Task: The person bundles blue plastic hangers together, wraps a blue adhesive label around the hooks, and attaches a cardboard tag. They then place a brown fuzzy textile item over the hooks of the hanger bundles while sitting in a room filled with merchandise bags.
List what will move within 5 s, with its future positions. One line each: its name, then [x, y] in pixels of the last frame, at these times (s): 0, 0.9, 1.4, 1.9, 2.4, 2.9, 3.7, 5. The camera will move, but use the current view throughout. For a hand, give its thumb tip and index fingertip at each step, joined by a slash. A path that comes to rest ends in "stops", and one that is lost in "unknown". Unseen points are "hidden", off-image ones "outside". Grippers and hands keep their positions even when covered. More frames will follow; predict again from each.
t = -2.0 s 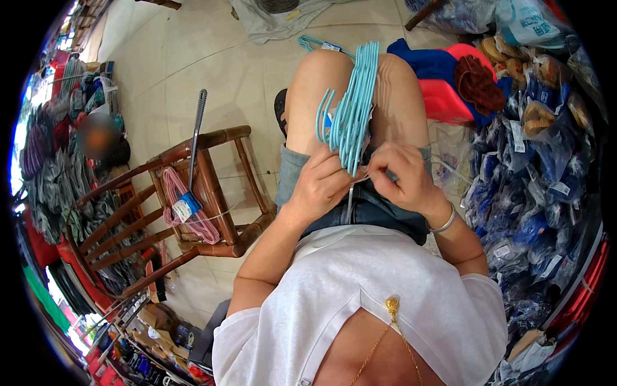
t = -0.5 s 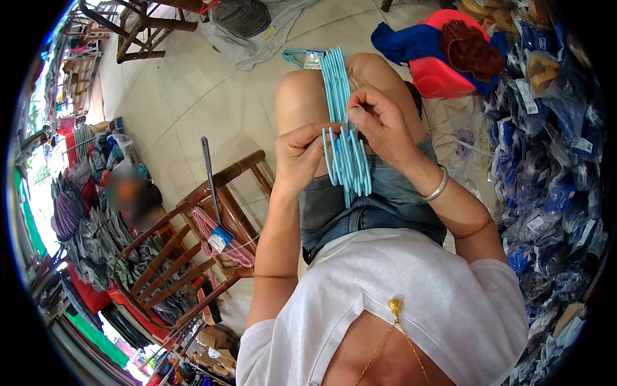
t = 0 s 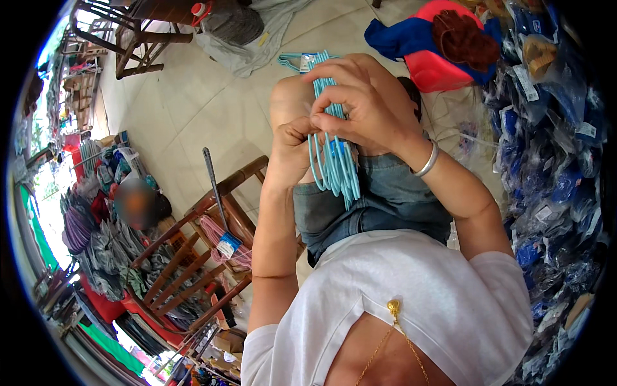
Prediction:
left hand: [329, 130]/[331, 124] [320, 132]/[319, 132] [324, 134]/[315, 131] [326, 137]/[324, 123] [320, 134]/[315, 124] [320, 130]/[310, 122] [321, 134]/[310, 129] [340, 149]/[340, 136]
right hand: [319, 118]/[324, 110] [328, 121]/[339, 113] [342, 117]/[340, 121] [338, 139]/[324, 132] [358, 133]/[357, 130] [354, 131]/[354, 118] [360, 149]/[359, 142] [355, 140]/[362, 141]

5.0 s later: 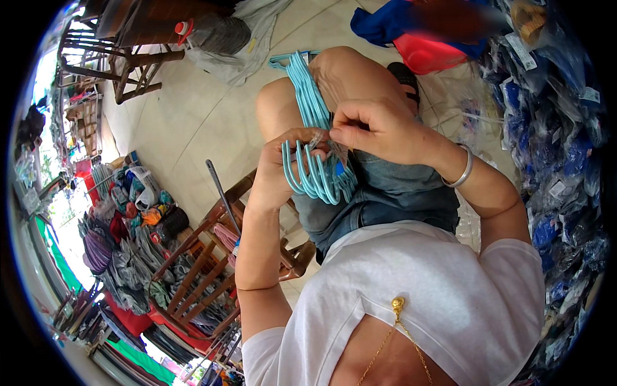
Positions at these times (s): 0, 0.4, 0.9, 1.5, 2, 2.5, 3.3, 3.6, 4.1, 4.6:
left hand: [324, 148]/[323, 135] [325, 146]/[326, 142] [311, 148]/[310, 146] [315, 141]/[298, 143] [312, 147]/[313, 139] [300, 158]/[301, 157] [290, 147]/[296, 144] [293, 148]/[295, 147] [291, 156]/[289, 149] [344, 211]/[337, 183]
right hand: [336, 137]/[344, 137] [332, 133]/[314, 121] [348, 176]/[341, 173] [328, 137]/[319, 131] [327, 142]/[327, 140] [345, 145]/[348, 137] [329, 153]/[331, 148] [338, 149]/[343, 141] [342, 148]/[343, 141] [351, 145]/[339, 126]

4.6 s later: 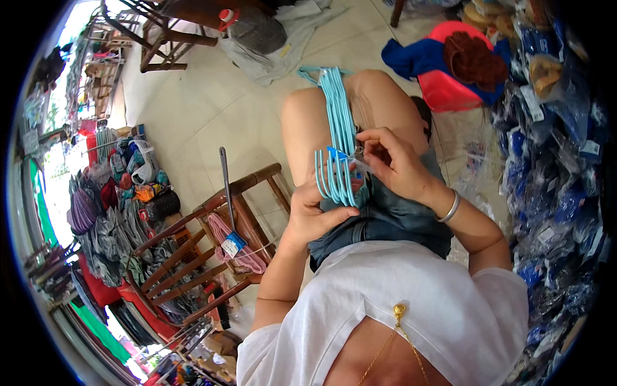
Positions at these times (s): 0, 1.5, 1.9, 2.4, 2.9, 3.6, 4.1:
bundle of light blue hangers: [339, 140] [278, 146] [288, 122] [288, 124] [272, 132] [237, 227] [238, 262]
left hand: [355, 215]/[353, 189] [222, 198]/[236, 138] [255, 169]/[256, 159] [273, 163]/[261, 155] [263, 162]/[254, 159] [242, 242]/[238, 245] [243, 270]/[244, 271]
right hand: [370, 158]/[363, 138] [324, 43]/[324, 55] [345, 42]/[333, 52] [351, 57]/[337, 70] [311, 81]/[321, 72] [291, 92]/[287, 79] [293, 76]/[291, 69]

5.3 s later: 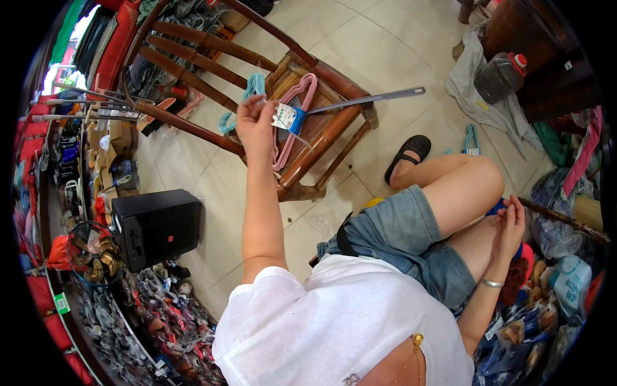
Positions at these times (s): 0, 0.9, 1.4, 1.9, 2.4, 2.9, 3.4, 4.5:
bundle of light blue hangers: [470, 147] [470, 147] [470, 147] [468, 158] [468, 160] [480, 182] [465, 182] [474, 213]
brown fuzzy cloth: [516, 273] [516, 273] [516, 273] [516, 273] [516, 273] [516, 273] [519, 284] [514, 165]
thin clear plastic tie strip: [294, 137] hidden hidden hidden hidden hidden hidden [365, 69]
left hand: [269, 102]/[261, 95] [275, 76]/[262, 66] [412, 101]/[406, 76] [423, 102]/[415, 78] [403, 102]/[398, 81] [467, 203]/[464, 202] [459, 203]/[457, 205] [464, 232]/[465, 226]
right hand: [513, 205]/[511, 196] [529, 241]/[532, 231] [539, 223]/[530, 221] [465, 187]/[470, 183] [472, 184]/[471, 182] [471, 211]/[469, 205] [514, 256]/[518, 257] [509, 176]/[530, 170]

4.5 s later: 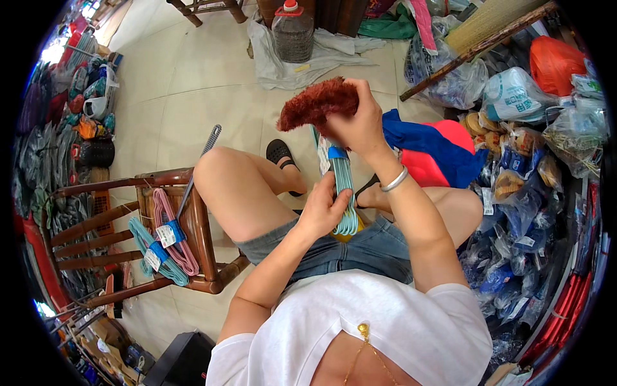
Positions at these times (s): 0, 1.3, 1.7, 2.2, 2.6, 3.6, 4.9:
bundle of light blue hangers: [338, 169] [343, 168] [348, 161] [338, 177] [344, 166] [332, 164] [346, 169]
brown fuzzy cloth: [318, 104] [351, 124] [356, 117] [355, 132] [359, 122] [348, 134] [343, 128]
left hand: [346, 191]/[343, 185] [330, 202]/[328, 199] [334, 174]/[317, 145] [326, 89]/[338, 103] [342, 179]/[339, 153] [348, 160]/[348, 156] [355, 164]/[356, 156]
right hand: [329, 114]/[343, 86] [369, 105]/[356, 103] [379, 102]/[365, 98] [357, 127]/[343, 119] [375, 114]/[357, 112] [358, 119]/[351, 117] [347, 144]/[360, 143]

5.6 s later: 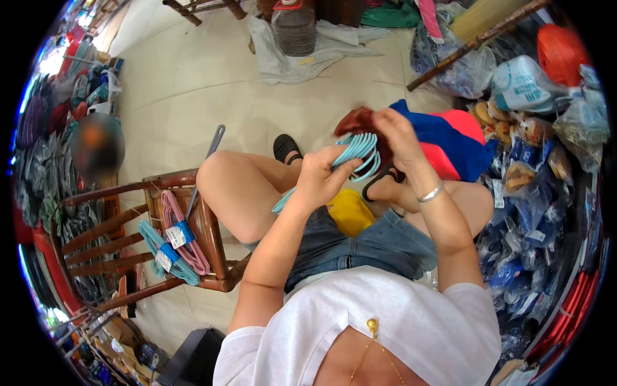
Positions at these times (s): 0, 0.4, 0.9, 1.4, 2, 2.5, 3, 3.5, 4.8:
bundle of light blue hangers: [342, 160] [332, 183] [338, 158] [326, 161] [317, 154] [322, 167] [327, 168] [327, 162] [327, 157]
brown fuzzy cloth: [366, 130] [354, 119] [373, 130] [353, 133] [353, 144] [353, 156] [354, 151] [373, 131] [453, 124]
left hand: [356, 159]/[357, 155] [344, 143]/[346, 130] [347, 146]/[342, 138] [344, 142]/[339, 136] [349, 155]/[338, 153] [340, 159]/[334, 150] [340, 157]/[334, 150] [334, 157]/[334, 146] [285, 150]/[292, 133]
right hand: [379, 113]/[376, 118] [348, 146]/[366, 148] [393, 112]/[384, 99] [357, 140]/[365, 130] [358, 142]/[361, 134] [367, 124]/[355, 123] [345, 141]/[352, 130] [389, 117]/[381, 110] [491, 118]/[478, 97]

